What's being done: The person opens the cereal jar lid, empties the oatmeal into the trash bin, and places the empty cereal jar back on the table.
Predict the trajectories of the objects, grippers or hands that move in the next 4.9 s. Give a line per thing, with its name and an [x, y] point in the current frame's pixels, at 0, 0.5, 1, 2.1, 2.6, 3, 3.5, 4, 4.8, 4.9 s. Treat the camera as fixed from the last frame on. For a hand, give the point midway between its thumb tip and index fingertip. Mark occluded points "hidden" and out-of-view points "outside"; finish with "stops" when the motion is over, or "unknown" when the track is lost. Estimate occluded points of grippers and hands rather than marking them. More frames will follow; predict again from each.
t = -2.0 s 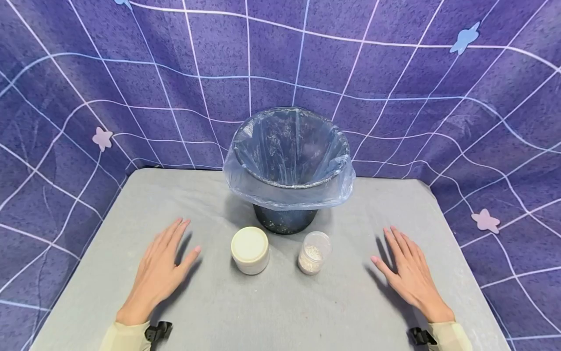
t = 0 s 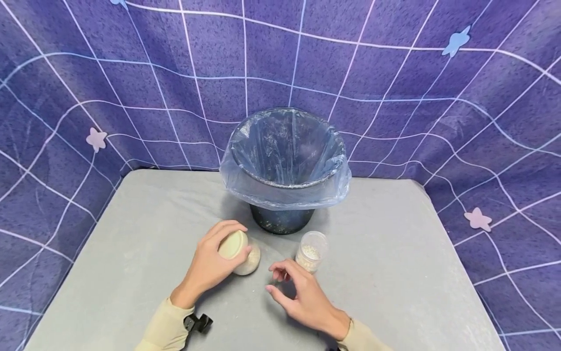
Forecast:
clear plastic oatmeal jar: [244, 256] [240, 263] [248, 270] [255, 270] [254, 271] [251, 274] [254, 277] [253, 270] stops
round beige jar lid: [232, 245] [223, 254] [235, 260] [238, 261] [238, 262] [234, 266] [238, 269] [237, 261] stops
left hand: [244, 240] [236, 247] [248, 254] [241, 256] [239, 258] [235, 258] [238, 260] [234, 256] [238, 257] [238, 258]
right hand: [262, 279] [250, 272] [237, 274] [247, 275] [248, 277] [244, 279] [247, 283] [247, 273] stops

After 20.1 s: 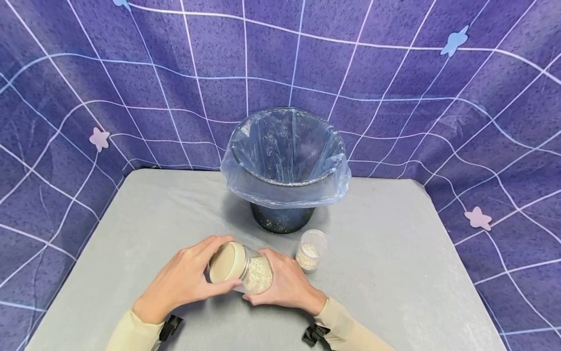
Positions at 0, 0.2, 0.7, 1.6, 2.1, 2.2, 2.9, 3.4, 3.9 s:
round beige jar lid: [226, 263] [226, 263] [224, 262] [202, 252] [205, 264] [206, 265] [207, 269] stops
left hand: [230, 262] [230, 261] [228, 261] [203, 246] [210, 258] [210, 261] [210, 266] stops

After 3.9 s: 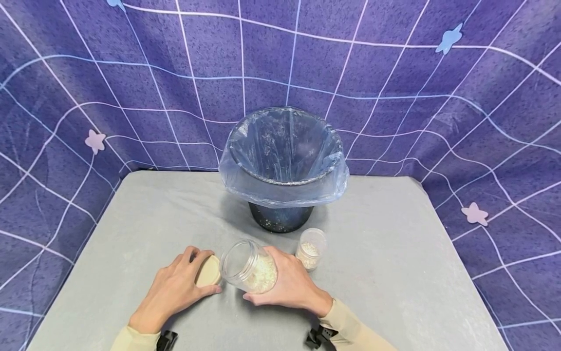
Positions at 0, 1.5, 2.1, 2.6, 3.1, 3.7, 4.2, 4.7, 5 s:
clear plastic oatmeal jar: [249, 267] [286, 231] [308, 210] [327, 185] [332, 164] [336, 142] [330, 127] [327, 125] [324, 124]
left hand: [212, 270] [211, 263] [211, 254] [207, 231] [196, 180] [218, 136] [230, 127] [236, 133] [235, 133]
right hand: [245, 274] [278, 239] [301, 217] [319, 195] [327, 175] [331, 154] [328, 139] [327, 136] [325, 133]

